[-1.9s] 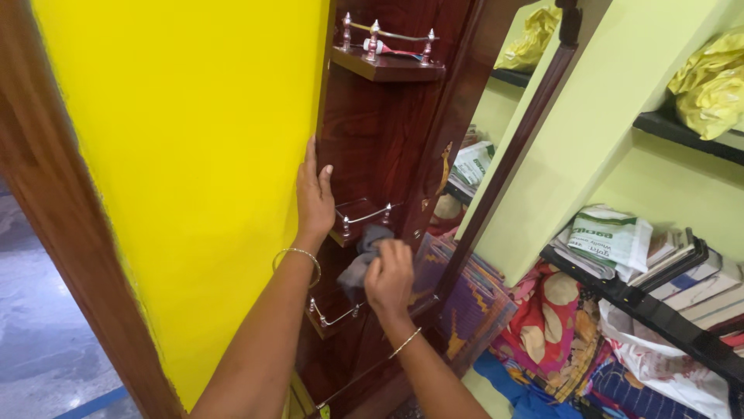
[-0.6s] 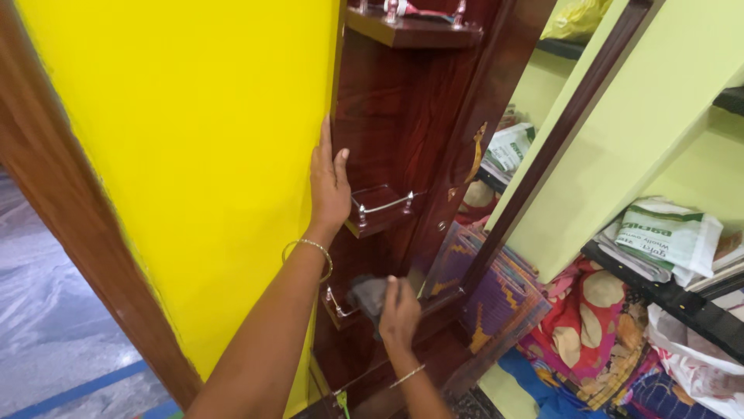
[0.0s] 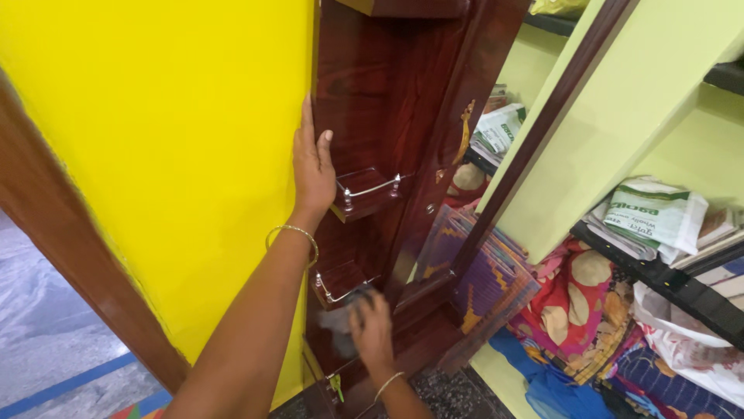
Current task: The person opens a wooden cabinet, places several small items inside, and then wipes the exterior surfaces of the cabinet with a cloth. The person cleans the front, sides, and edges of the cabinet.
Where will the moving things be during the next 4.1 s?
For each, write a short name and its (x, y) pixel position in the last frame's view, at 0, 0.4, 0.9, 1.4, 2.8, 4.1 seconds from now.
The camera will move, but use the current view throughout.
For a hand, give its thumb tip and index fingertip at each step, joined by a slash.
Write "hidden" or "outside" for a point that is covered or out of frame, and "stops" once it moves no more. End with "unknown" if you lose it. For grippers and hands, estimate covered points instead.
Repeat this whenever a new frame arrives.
dark grey cleaning cloth: (343, 320) (338, 315) (378, 303) (381, 277) (438, 223) (413, 309)
left hand: (327, 131)/(305, 95) (326, 129)/(304, 93) (327, 132)/(305, 96) (325, 137)/(303, 104) (452, 177)/(417, 137) (442, 177)/(409, 146)
right hand: (351, 309)/(355, 300) (349, 318)/(352, 301) (383, 314)/(384, 294) (386, 291)/(388, 269) (405, 245)/(449, 222) (412, 332)/(406, 310)

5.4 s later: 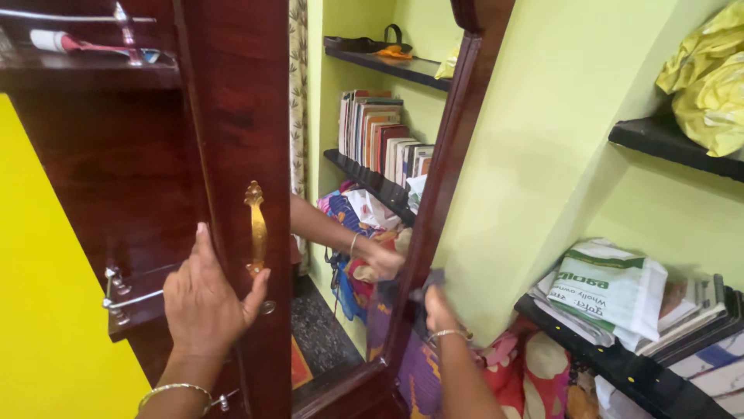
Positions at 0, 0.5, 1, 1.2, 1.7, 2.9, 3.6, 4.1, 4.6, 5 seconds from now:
dark grey cleaning cloth: (428, 293) (472, 148) (414, 324) (417, 312) (460, 203) (405, 262) (417, 163) (443, 70) (413, 14) (413, 22)
left hand: (265, 271)/(197, 227) (264, 279)/(199, 236) (266, 277)/(197, 235) (266, 276)/(198, 233) (285, 264)/(218, 219) (452, 160)/(451, 124) (447, 170)/(442, 133) (449, 175)/(445, 139) (448, 175)/(441, 141) (446, 177)/(438, 143)
right hand: (437, 263)/(426, 264) (477, 140)/(471, 132) (418, 312)/(428, 292) (421, 298)/(422, 282) (467, 202)/(472, 172) (414, 253)/(405, 248) (426, 163)/(406, 153) (459, 60)/(442, 36) outside outside

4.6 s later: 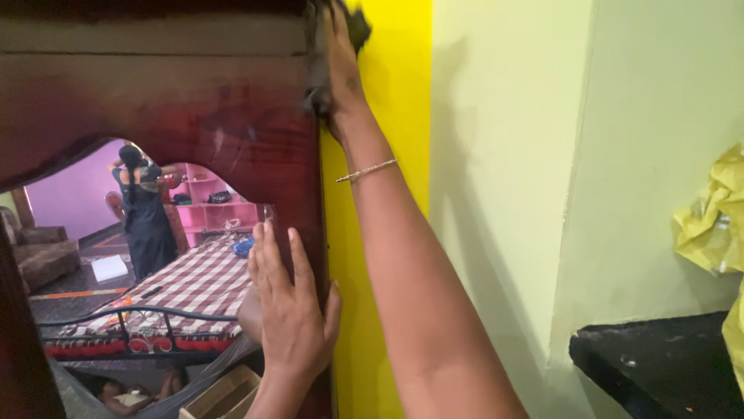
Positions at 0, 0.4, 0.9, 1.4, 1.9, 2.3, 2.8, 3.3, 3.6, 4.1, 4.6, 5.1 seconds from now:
dark grey cleaning cloth: (331, 49) (318, 58) (337, 138) (350, 304) (354, 409) outside outside outside outside outside (350, 300) (342, 91)
left hand: (335, 284)/(289, 232) (333, 285)/(286, 236) (327, 282)/(285, 228) (330, 279)/(291, 230) (336, 300)/(305, 259) (337, 297)/(305, 260) (337, 298)/(306, 260) (337, 304)/(308, 266) (335, 305)/(304, 267) (337, 309)/(306, 269) (333, 308)/(301, 270) (336, 315)/(304, 278)
right hand: (330, 14)/outside (321, 18)/(315, 4) (330, 158)/(329, 132) (344, 324)/(334, 302) outside/(345, 412) outside outside outside outside outside (363, 305)/(337, 292) (339, 97)/(327, 79)

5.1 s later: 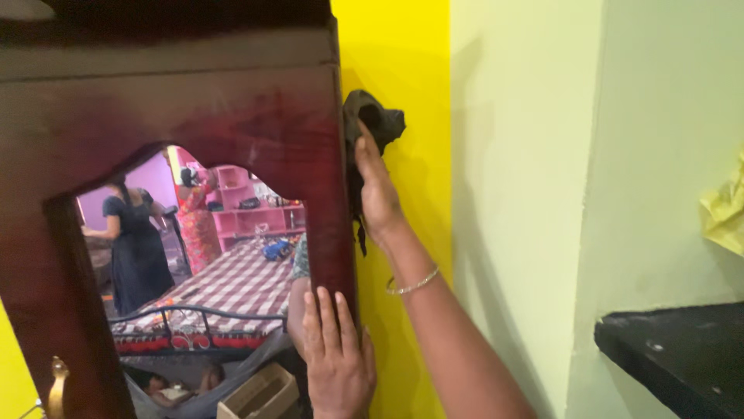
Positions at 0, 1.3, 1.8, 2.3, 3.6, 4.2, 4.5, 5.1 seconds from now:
dark grey cleaning cloth: (367, 130) (367, 230) (376, 351) outside outside (378, 317) outside outside
right hand: (365, 138)/(354, 119) (368, 264)/(362, 246) (372, 394)/(365, 375) outside outside (378, 357)/(366, 341) outside outside

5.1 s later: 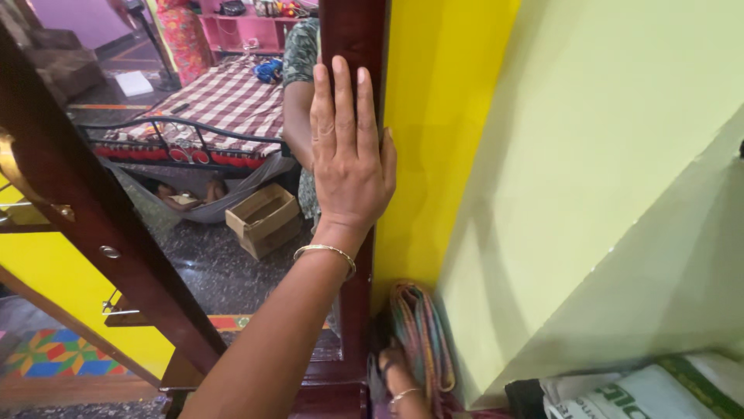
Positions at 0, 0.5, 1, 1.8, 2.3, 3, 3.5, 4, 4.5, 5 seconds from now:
dark grey cleaning cloth: (380, 343) (379, 358) (386, 412) hidden hidden hidden outside outside outside outside
folded purple patterned mat: (418, 338) (418, 338) (418, 338) (418, 338) (418, 338) (418, 338) (418, 338) (418, 338) (407, 374) outside
left hand: (381, 127)/(360, 73) (386, 139)/(361, 91) (375, 244)/(378, 206) (381, 353)/(393, 324) outside/(366, 397) outside/(362, 408) outside/(360, 414) outside/(373, 403) (424, 358)/(393, 353) outside
right hand: (381, 339)/(386, 333) (375, 373)/(376, 362) (400, 411)/(404, 402) (400, 399)/(408, 388) (398, 406)/(402, 399) (382, 412)/(383, 406) outside outside (430, 405)/(433, 405) outside

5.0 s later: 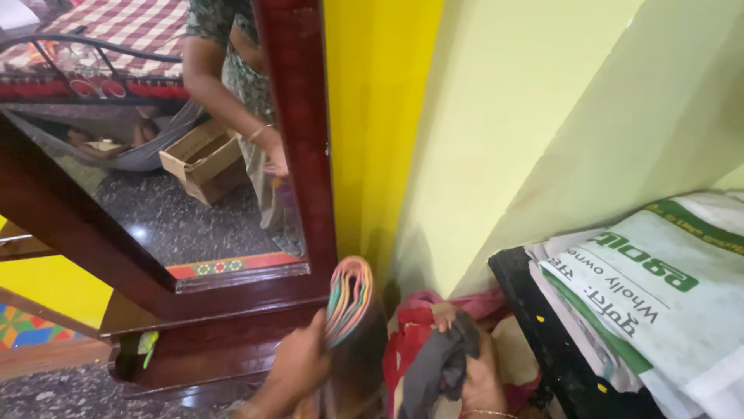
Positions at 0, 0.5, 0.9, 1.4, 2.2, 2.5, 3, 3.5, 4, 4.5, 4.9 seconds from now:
dark grey cleaning cloth: (439, 363) (417, 346) (383, 316) (395, 271) (336, 254) (340, 260) (337, 252) (338, 260) (342, 291) (348, 301) (350, 264)
folded purple patterned mat: (351, 320) (169, 403) (30, 368) (70, 355) (87, 350) (87, 350) (87, 350) hidden hidden hidden hidden
left hand: (323, 350)/(320, 316) (144, 409)/(166, 380) (79, 362)/(109, 352) (63, 343)/(64, 306) (315, 310)/(318, 283) (322, 323)/(317, 305) (347, 343)/(329, 308) (356, 347)/(328, 314) (352, 345)/(327, 312) (347, 346)/(328, 308) (348, 351)/(329, 314)
right hand: (465, 320)/(449, 324) (459, 317)/(440, 307) (402, 319)/(407, 294) (407, 262)/(406, 253) (353, 252)/(349, 249) (339, 262)/(339, 257) (344, 258)/(343, 254) (348, 264)/(346, 258) (349, 280)/(353, 279) (352, 320)/(352, 312) (352, 288)/(352, 283)

